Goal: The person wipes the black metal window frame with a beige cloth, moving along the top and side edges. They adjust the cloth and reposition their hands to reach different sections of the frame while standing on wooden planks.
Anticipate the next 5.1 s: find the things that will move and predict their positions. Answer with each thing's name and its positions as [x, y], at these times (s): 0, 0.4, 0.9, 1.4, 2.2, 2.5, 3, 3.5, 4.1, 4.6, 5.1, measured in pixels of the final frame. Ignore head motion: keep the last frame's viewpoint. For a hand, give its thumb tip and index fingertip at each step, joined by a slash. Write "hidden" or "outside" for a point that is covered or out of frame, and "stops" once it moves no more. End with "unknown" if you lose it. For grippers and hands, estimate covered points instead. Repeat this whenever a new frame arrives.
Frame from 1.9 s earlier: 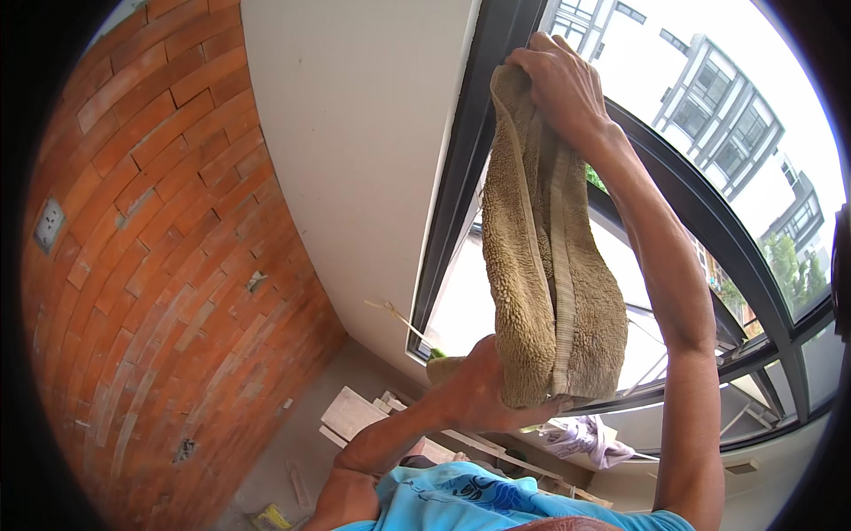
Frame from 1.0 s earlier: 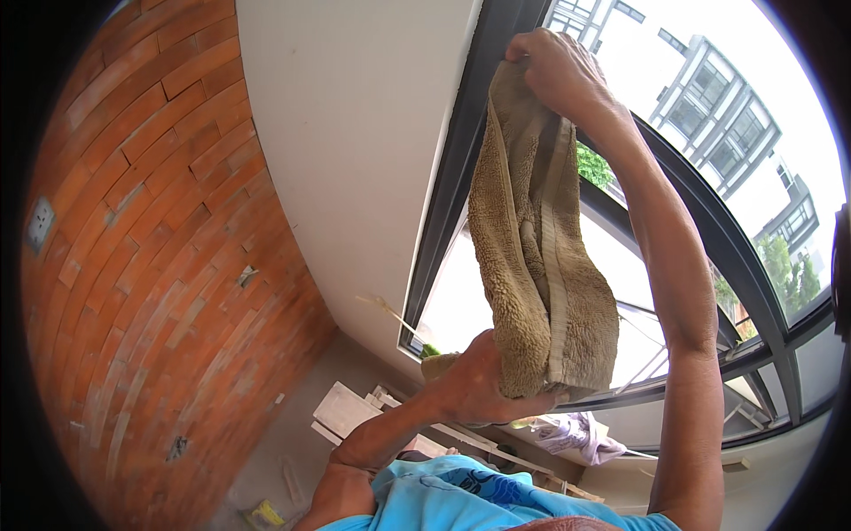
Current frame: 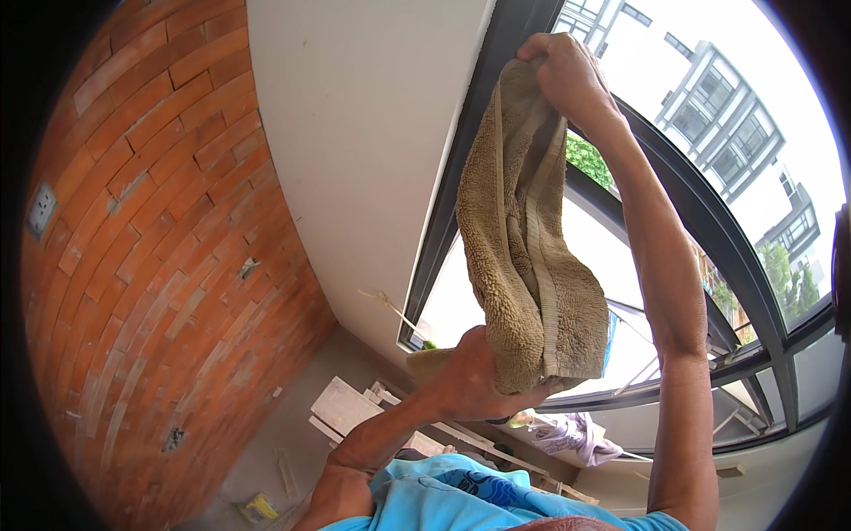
beige terry cloth towel: [523, 239] [544, 240] [517, 235] [529, 238] [515, 236] [507, 236] [519, 234] [513, 236] [506, 242] [480, 267] [500, 242]
left hand: [552, 393]/[549, 342] [561, 393]/[563, 347] [554, 388]/[547, 325] [551, 395]/[555, 338] [546, 389]/[545, 335] [542, 391]/[534, 335] [549, 381]/[546, 331] [544, 381]/[539, 331] [536, 393]/[532, 334] [511, 401]/[505, 350] [529, 381]/[521, 329]
right hand: [545, 68]/[522, 53] [578, 67]/[544, 48] [541, 71]/[530, 56] [541, 58]/[532, 53] [534, 55]/[530, 52] [548, 53]/[528, 45] [539, 50]/[531, 46] [538, 64]/[531, 57] [532, 50]/[528, 47] [543, 121]/[524, 110] [546, 65]/[531, 58]

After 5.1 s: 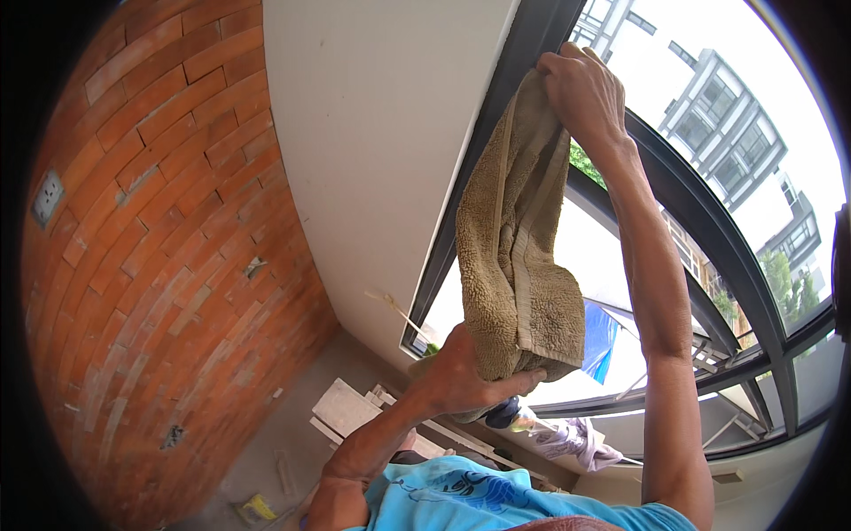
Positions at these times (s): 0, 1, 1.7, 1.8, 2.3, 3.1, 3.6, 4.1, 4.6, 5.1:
beige terry cloth towel: [513, 242] [512, 231] [508, 243] [483, 260] [430, 351] [506, 264] [507, 208] [501, 248] [510, 210] [518, 227]
left hand: [539, 377]/[531, 326] [541, 369]/[538, 314] [529, 379]/[521, 325] [515, 382]/[506, 324] [452, 425]/[446, 338] [478, 353]/[478, 289] [526, 254]/[523, 216] [523, 290]/[516, 245] [540, 282]/[529, 231] [542, 302]/[531, 251]
right hand: [558, 73]/[544, 66] [555, 67]/[541, 65] [544, 77]/[529, 71] [507, 119]/[487, 107] [490, 291]/[461, 294] [630, 228]/[617, 196] [516, 112]/[526, 65] [509, 160]/[500, 138] [513, 107]/[513, 86] [531, 126]/[525, 92]

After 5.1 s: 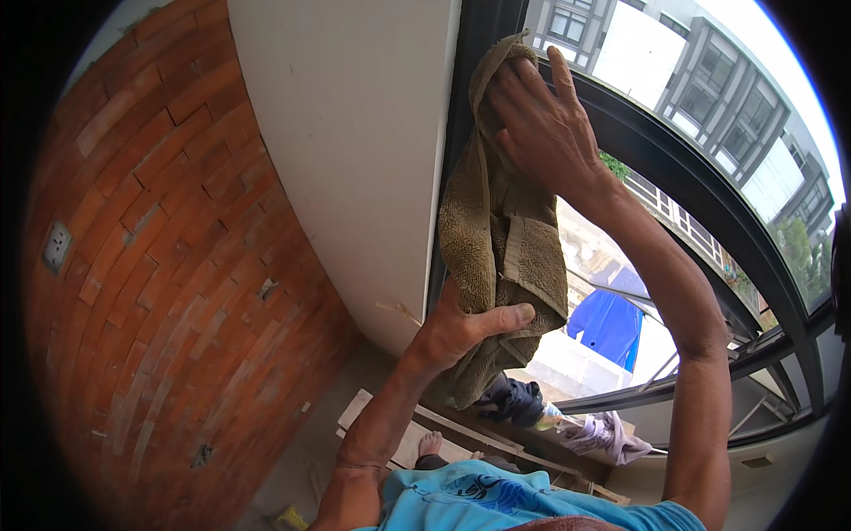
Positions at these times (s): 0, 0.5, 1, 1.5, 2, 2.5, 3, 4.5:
beige terry cloth towel: [503, 232] [502, 223] [496, 203] [490, 240] [492, 233] [494, 231] [404, 398] [578, 431]
left hand: [530, 312]/[519, 257] [528, 307]/[518, 248] [519, 280]/[511, 237] [513, 316]/[505, 266] [508, 323]/[500, 283] [500, 333]/[492, 296] [398, 423]/[397, 373] [577, 462]/[575, 441]
right hand: [509, 123]/[497, 88] [500, 104]/[482, 82] [500, 68]/[483, 43] [514, 101]/[499, 68] [522, 92]/[513, 66] [505, 85]/[500, 64] [470, 386]/[459, 367] [602, 450]/[573, 426]

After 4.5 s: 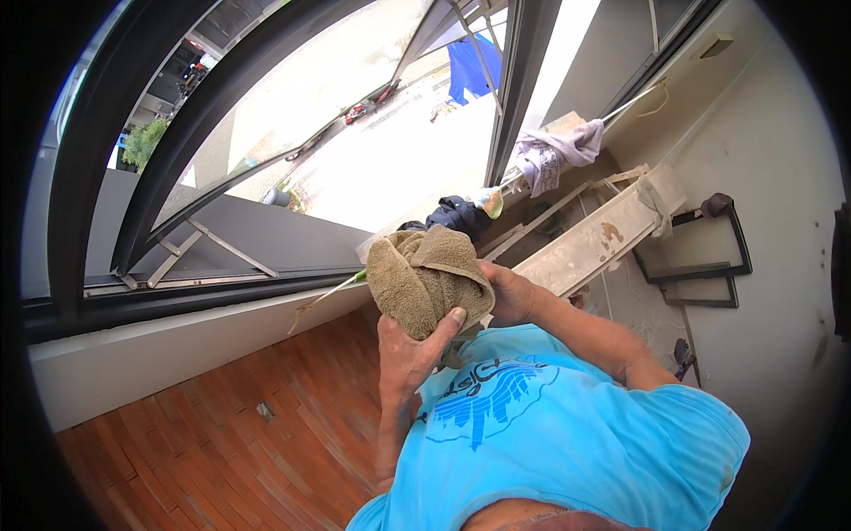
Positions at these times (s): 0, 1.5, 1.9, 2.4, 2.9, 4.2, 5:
beige terry cloth towel: [428, 281] [620, 278] [611, 297] [607, 292] [605, 303] [710, 188] hidden
right hand: [477, 266]/[431, 271] [627, 281]/[623, 259] [620, 298]/[626, 281] [612, 300]/[616, 283] [608, 306]/[612, 292] [759, 185]/[734, 134] unknown

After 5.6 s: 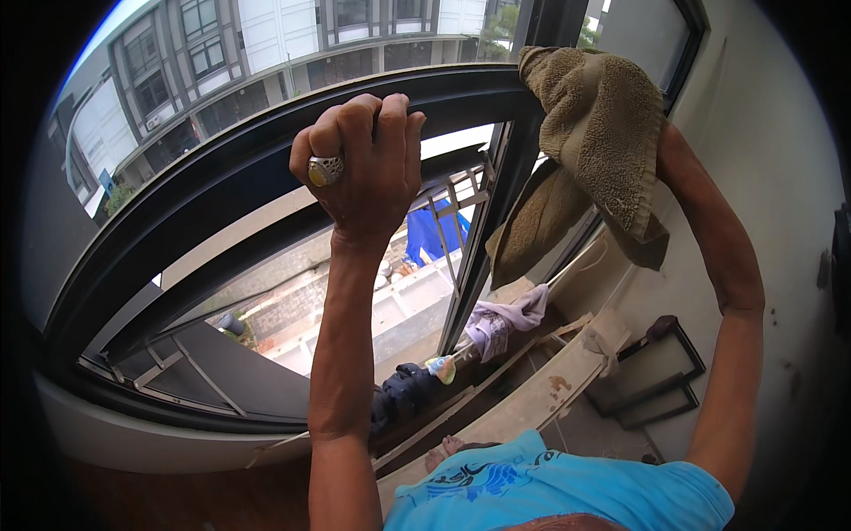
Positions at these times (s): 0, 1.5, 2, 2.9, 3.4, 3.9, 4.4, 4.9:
beige terry cloth towel: [592, 143] [605, 169] [578, 174] [620, 167] [589, 145] [630, 149] [581, 166] [515, 258]
right hand: [593, 109]/[560, 89] [598, 144]/[596, 117] [594, 129]/[590, 103] [622, 125]/[616, 105] [587, 100]/[578, 83] [617, 98]/[607, 78] [566, 106]/[556, 80] [505, 237]/[501, 215]

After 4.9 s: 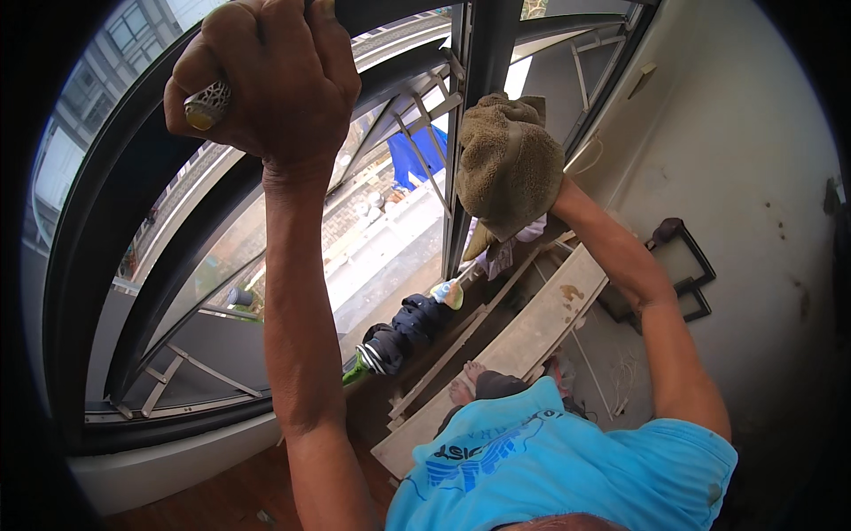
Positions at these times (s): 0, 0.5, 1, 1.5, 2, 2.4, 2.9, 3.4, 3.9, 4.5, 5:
beige terry cloth towel: [509, 166] [504, 144] [501, 242] [426, 151] [396, 171] [451, 138] [341, 204] [324, 323] [446, 323] [467, 320] [458, 347]
left hand: outside/[301, 5] outside outside [300, 7]/outside [300, 15]/outside [296, 14]/outside [282, 15]/outside [283, 28]/outside [281, 42]/outside [432, 372]/[420, 327] [457, 385]/[441, 354]
right hand: [494, 143]/[485, 119] [496, 121]/[489, 91] [492, 222]/[487, 198] [411, 130]/[435, 85] [363, 170]/[358, 118] [401, 138]/[398, 87] [307, 225]/[281, 176] [297, 325]/[274, 298] [440, 303]/[419, 286] [459, 291]/[443, 279] [460, 311]/[447, 303]

